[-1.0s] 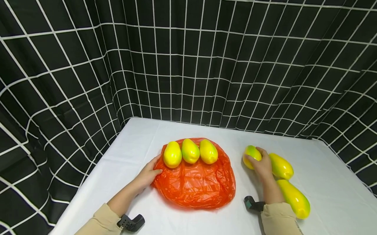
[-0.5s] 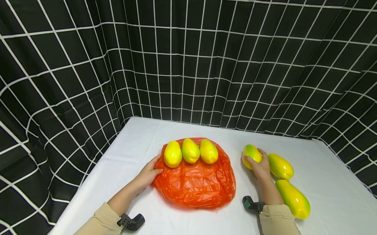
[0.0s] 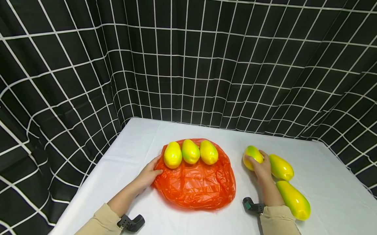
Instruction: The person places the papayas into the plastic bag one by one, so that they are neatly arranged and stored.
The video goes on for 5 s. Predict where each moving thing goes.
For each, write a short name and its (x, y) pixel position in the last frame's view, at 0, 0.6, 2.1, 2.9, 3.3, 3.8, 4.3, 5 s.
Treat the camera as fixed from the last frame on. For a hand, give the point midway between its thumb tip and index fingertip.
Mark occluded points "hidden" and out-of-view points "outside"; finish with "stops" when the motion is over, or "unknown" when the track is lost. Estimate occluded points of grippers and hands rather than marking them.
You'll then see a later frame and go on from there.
yellow-green papaya: (253, 157) (255, 157) (225, 160) (191, 171) (179, 177) (175, 181) (173, 183) (172, 183)
right hand: (259, 154) (261, 152) (228, 155) (194, 165) (182, 171) (176, 175) stops

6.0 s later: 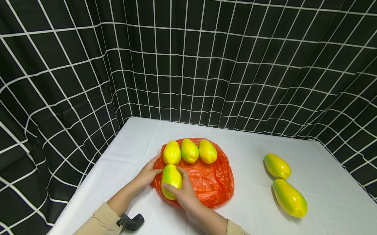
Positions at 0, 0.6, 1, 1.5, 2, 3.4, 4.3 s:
right hand: (174, 175) (180, 172) (194, 162) (228, 157) (274, 162) (303, 193) (298, 191)

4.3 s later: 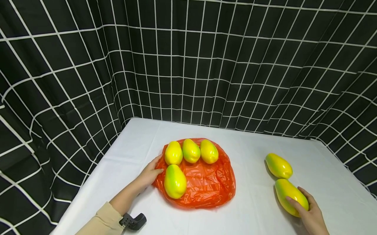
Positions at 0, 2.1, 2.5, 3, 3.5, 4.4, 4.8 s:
yellow-green papaya: (292, 197) hidden (286, 186) (269, 173) (256, 162) (204, 159) (198, 167)

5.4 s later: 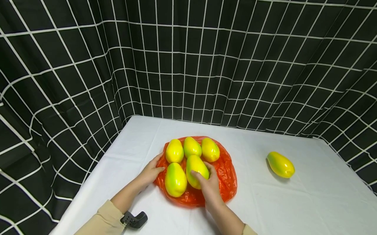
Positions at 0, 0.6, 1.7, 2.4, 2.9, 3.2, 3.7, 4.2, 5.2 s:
right hand: (202, 166) (200, 171) (199, 172) (204, 166) (225, 151) (245, 145) (272, 147) (291, 151) (292, 159)

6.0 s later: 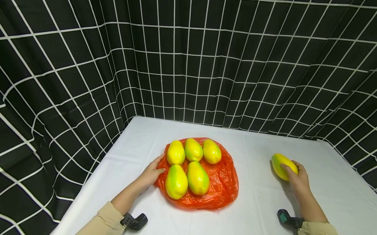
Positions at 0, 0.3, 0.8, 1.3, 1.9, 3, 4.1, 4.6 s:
yellow-green papaya: (284, 167) (285, 168) (291, 167) (289, 164) (274, 165) (230, 175) (218, 183) hidden
right hand: (295, 162) (296, 162) (303, 161) (299, 158) (284, 160) (241, 167) (230, 174) unknown

